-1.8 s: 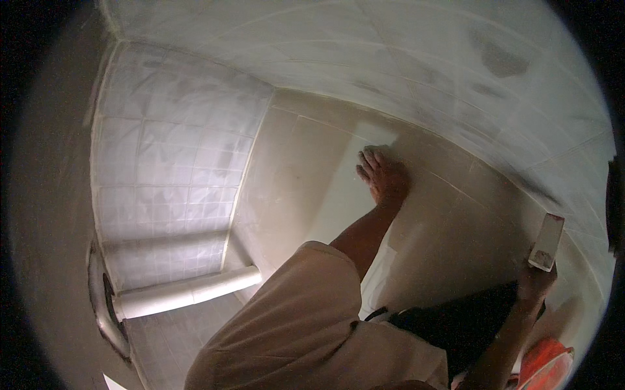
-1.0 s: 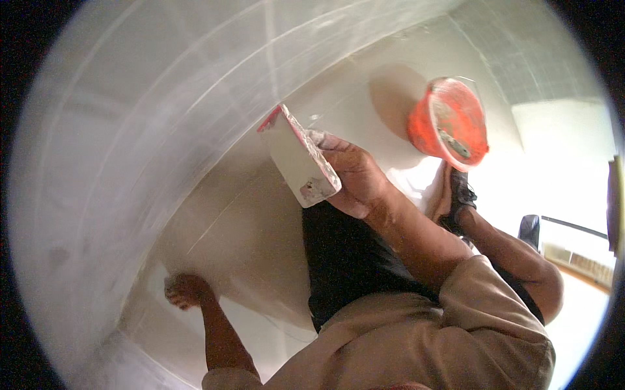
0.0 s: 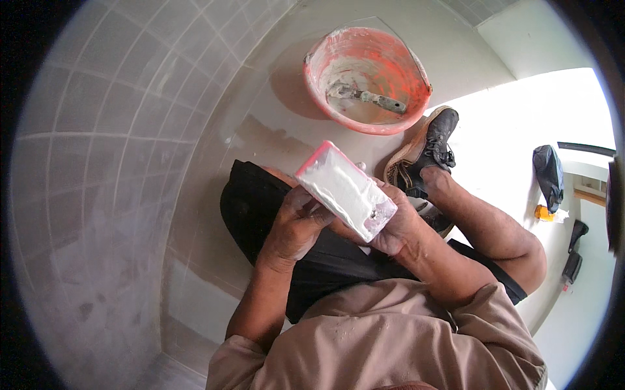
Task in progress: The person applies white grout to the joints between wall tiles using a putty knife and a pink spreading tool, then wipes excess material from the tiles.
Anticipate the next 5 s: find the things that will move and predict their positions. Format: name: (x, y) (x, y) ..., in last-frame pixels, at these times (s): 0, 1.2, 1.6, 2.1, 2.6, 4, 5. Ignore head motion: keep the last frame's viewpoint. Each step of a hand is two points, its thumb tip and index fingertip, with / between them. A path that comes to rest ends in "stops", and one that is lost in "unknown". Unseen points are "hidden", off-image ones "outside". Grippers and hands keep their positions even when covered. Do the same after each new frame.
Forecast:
pink grout float: (346, 191) (332, 181) (339, 183) (336, 142) (275, 127) hidden hidden
left hand: (328, 203)/(332, 180) (314, 185)/(325, 163) (322, 182)/(335, 165) (325, 144)/(338, 137) (269, 126)/(285, 124) (184, 317)/(186, 315) (180, 318)/(178, 316)
right hand: (362, 182)/(338, 178) (363, 187)/(345, 170) (366, 180)/(351, 159) (394, 175)/(385, 161) (413, 154)/(412, 148) (162, 337)/(158, 335) (162, 342)/(156, 342)

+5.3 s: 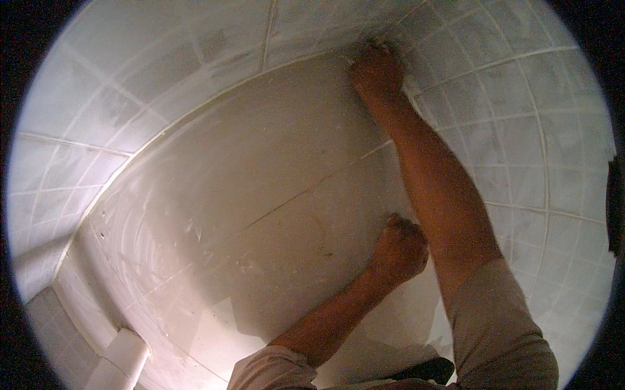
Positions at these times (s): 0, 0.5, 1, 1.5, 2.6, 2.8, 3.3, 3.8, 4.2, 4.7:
left hand: (423, 245)/(420, 238) (419, 248)/(414, 245) (428, 241)/(428, 229) (432, 244)/(431, 228) (427, 251)/(423, 244) (423, 252)/(417, 248) stops
right hand: (365, 59)/(372, 50) (371, 63)/(375, 51) (361, 66)/(369, 64) (361, 66)/(366, 62) (373, 69)/(375, 59) (386, 65)/(385, 52) (387, 64)/(390, 60) (394, 57)/(397, 56) (394, 60)/(395, 58) (402, 58)/(405, 57)

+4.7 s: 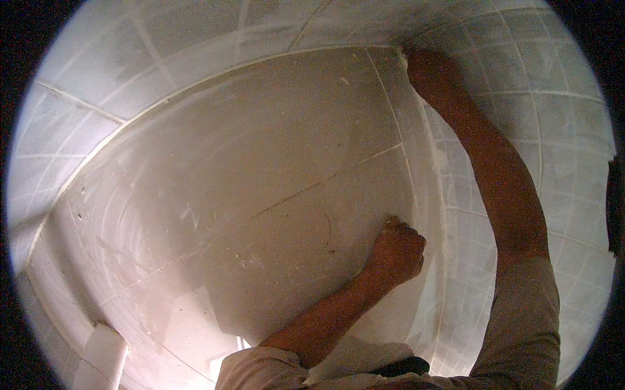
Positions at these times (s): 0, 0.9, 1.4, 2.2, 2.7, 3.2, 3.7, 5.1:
left hand: (417, 254)/(410, 249) (417, 247)/(411, 243) (418, 237)/(410, 234) (402, 229)/(395, 225) (393, 206)/(387, 206) (383, 195)/(377, 204) (361, 182)/(351, 197) (308, 156)/(294, 166)
right hand: (415, 65)/(416, 64) (410, 56)/(403, 52) (394, 39)/(391, 36) (386, 58)/(384, 54) (416, 126)/(411, 119) (384, 69)/(387, 56) (413, 172)/(410, 154) (374, 192)/(385, 176)

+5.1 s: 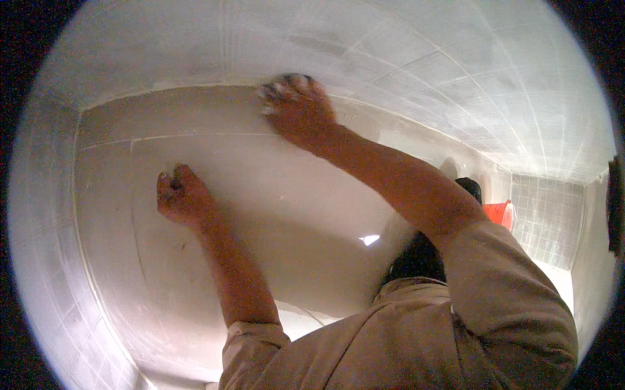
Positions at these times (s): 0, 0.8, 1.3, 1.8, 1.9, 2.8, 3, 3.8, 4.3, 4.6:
green-handled putty knife: hidden hidden (484, 236) (484, 236) (484, 236) (484, 236) (484, 250) (498, 283) stops
left hand: (177, 166)/(178, 184) (127, 172)/(127, 177) (117, 154)/(108, 152) (337, 132)/(326, 124) (405, 131)/(395, 122) (470, 177)/(459, 159) (469, 177)/(458, 159) (478, 244)/(479, 241) (471, 238)/(469, 234) (472, 238)/(469, 232)
right hand: (267, 113)/(261, 90) (479, 164)/(477, 159) (501, 232)/(501, 235) (481, 248)/(481, 249) (497, 249)/(497, 249) (491, 259)/(491, 258) (484, 252)/(484, 249) (490, 292)/(489, 289) stops

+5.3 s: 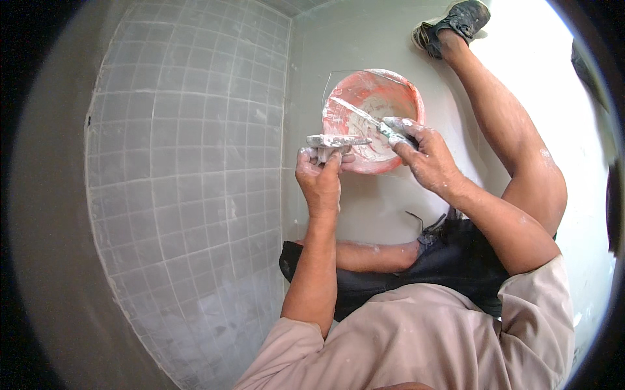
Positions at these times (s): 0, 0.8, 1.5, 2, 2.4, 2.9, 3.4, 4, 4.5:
pink grout float: (338, 142) (300, 132) (347, 122) (309, 128) (316, 124) (313, 126) (320, 148) (333, 167) (352, 176)
green-handled putty knife: (375, 122) (363, 161) (389, 140) (363, 155) (361, 156) (369, 120) (373, 142) (371, 151) (376, 98)
left hand: (337, 152)/(327, 144) (301, 137)/(297, 138) (340, 120)/(333, 116) (315, 132)/(300, 128) (321, 134)/(304, 129) (315, 131)/(293, 126) (310, 145)/(302, 122) (291, 157)/(317, 129) (318, 159)/(341, 144)
right hand: (396, 144)/(388, 128) (387, 176)/(380, 155) (400, 136)/(393, 138) (392, 148)/(381, 129) (392, 153)/(376, 134) (401, 128)/(386, 107) (407, 136)/(394, 117) (409, 150)/(390, 130) (396, 111)/(379, 107)

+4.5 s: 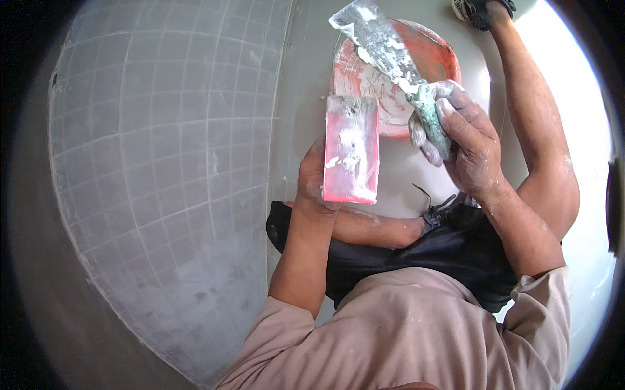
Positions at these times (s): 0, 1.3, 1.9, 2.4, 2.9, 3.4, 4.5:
pink grout float: (352, 149) (307, 124) (318, 125) (301, 132) (310, 126) (323, 112) (319, 118)
green-handled putty knife: (403, 76) (434, 118) stops
left hand: (324, 139)/(352, 122) (286, 123)/(303, 102) (310, 120)/(306, 101) (290, 131)/(293, 107) (295, 127)/(310, 104) (304, 116)/(320, 97) (304, 118)/(314, 101)
right hand: (441, 109)/(416, 95) (462, 82)/(462, 78) (309, 77)/(295, 69) (290, 112)/(272, 110) (300, 109)/(284, 107) (247, 78)/(247, 77) unknown

